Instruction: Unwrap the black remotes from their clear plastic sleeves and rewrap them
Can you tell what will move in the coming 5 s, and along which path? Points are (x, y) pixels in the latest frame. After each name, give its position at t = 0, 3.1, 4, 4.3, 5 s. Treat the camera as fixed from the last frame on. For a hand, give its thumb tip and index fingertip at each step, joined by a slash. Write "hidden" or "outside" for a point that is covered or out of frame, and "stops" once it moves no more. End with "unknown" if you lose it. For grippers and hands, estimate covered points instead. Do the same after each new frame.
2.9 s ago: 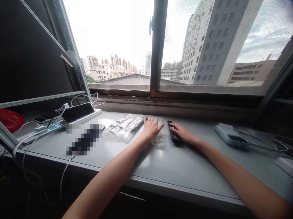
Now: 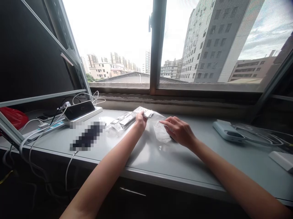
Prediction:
black remote control: (146, 113) (148, 114) (150, 116) (150, 116) (154, 115)
left hand: (144, 111)/(146, 109) (146, 111)/(147, 110) (148, 114)/(148, 112) (149, 113)/(149, 112) (152, 113)/(154, 111)
right hand: (166, 126)/(160, 123) (167, 129)/(156, 125) (162, 127)/(162, 129) (162, 128)/(160, 127) (171, 122)/(165, 120)

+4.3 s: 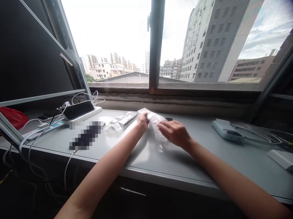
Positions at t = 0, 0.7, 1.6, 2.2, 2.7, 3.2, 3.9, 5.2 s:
black remote control: (149, 116) (153, 114) (158, 116) (160, 117) (158, 116) (158, 116) (151, 119) (149, 122)
clear plastic sleeve: (151, 117) (154, 114) (159, 116) (160, 117) (159, 116) (158, 116) (151, 118) (148, 120)
left hand: (148, 113)/(148, 111) (151, 112)/(153, 110) (158, 115)/(162, 114) (159, 115)/(164, 114) (158, 115)/(162, 113) (159, 115)/(164, 114) (144, 112)/(150, 111) (136, 114)/(142, 109)
right hand: (160, 127)/(158, 126) (170, 121)/(163, 119) (173, 119)/(166, 120) (172, 121)/(161, 119) (173, 120)/(165, 119) (172, 122)/(162, 120) (167, 128)/(158, 128) (166, 129)/(159, 130)

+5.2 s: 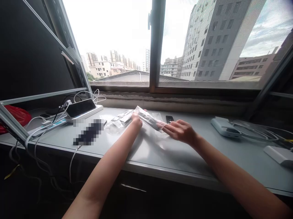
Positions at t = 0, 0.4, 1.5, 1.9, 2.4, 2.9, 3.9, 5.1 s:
black remote control: (149, 119) (150, 116) (149, 117) (149, 120) (155, 113) (157, 116) (157, 120) (182, 121)
clear plastic sleeve: (149, 118) (147, 114) (145, 114) (144, 113) (149, 104) (150, 105) hidden (158, 125)
left hand: (136, 112)/(143, 107) (132, 105)/(138, 103) (140, 108)/(141, 108) (139, 108)/(139, 107) (144, 100)/(153, 102) (152, 106)/(154, 105) unknown
right hand: (165, 126)/(159, 127) (170, 125)/(160, 123) (161, 123)/(161, 118) (160, 120)/(156, 125) (161, 120)/(159, 112) (161, 122)/(163, 110) (169, 126)/(161, 123) (184, 124)/(183, 117)

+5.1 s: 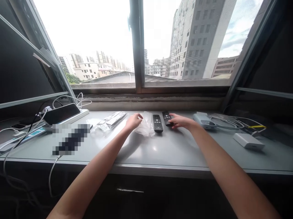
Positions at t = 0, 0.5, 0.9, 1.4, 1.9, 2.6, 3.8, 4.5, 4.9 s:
black remote control: (167, 119) (164, 121) stops
left hand: (139, 121)/(142, 120) (141, 124)/(142, 117) (140, 122)/(141, 117) (141, 123)/(139, 117) (142, 123)/(140, 118) (142, 123)/(139, 117) (138, 123)/(136, 125) stops
right hand: (168, 122)/(168, 116) (163, 122)/(164, 121) stops

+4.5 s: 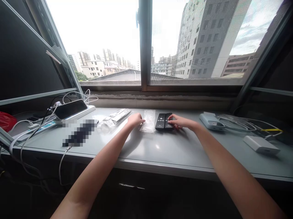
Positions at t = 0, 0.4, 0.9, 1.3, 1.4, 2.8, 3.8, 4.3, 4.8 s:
black remote control: (168, 121) (169, 121) (169, 121) (169, 122) (169, 121) (168, 121) (167, 121) (168, 121) (162, 123)
black remote control: (121, 116) (121, 116) (121, 116) (121, 116) (121, 116) (121, 116) (122, 116) (128, 114) (133, 113)
clear plastic sleeve: (119, 117) (119, 117) (119, 117) (119, 117) (119, 117) (119, 117) (121, 117) (127, 115) (133, 113)
left hand: (145, 121)/(142, 125) (145, 120)/(142, 123) (146, 119)/(142, 124) (146, 119)/(141, 125) (146, 118)/(141, 125) (144, 119)/(141, 124) (127, 114)/(124, 115) (130, 119)/(128, 114) unknown
right hand: (167, 122)/(169, 121) (168, 121)/(169, 121) (168, 122)/(169, 121) (169, 121)/(171, 119) (169, 120)/(172, 118) (170, 119)/(171, 117) (168, 118)/(169, 117) (168, 119)/(170, 117) (161, 114)/(158, 113)

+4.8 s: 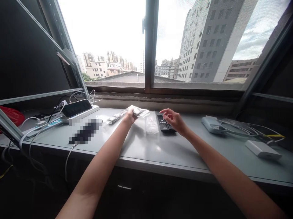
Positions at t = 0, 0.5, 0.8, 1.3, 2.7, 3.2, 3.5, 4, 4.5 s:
black remote control: (136, 114) (142, 112) (144, 112) (149, 111) (143, 116) (137, 118) (138, 119) (143, 113) (146, 113)
clear plastic sleeve: (137, 114) (144, 112) (145, 112) (150, 111) (143, 116) (136, 117) (136, 117) (141, 112) (143, 110)
right hand: (164, 116)/(161, 114) (158, 120)/(153, 118) (154, 114)/(154, 116) (159, 114)/(159, 119) (152, 122)/(154, 125) (155, 122)/(146, 124) (155, 122)/(146, 124) (158, 118)/(151, 117) (158, 122)/(150, 120)

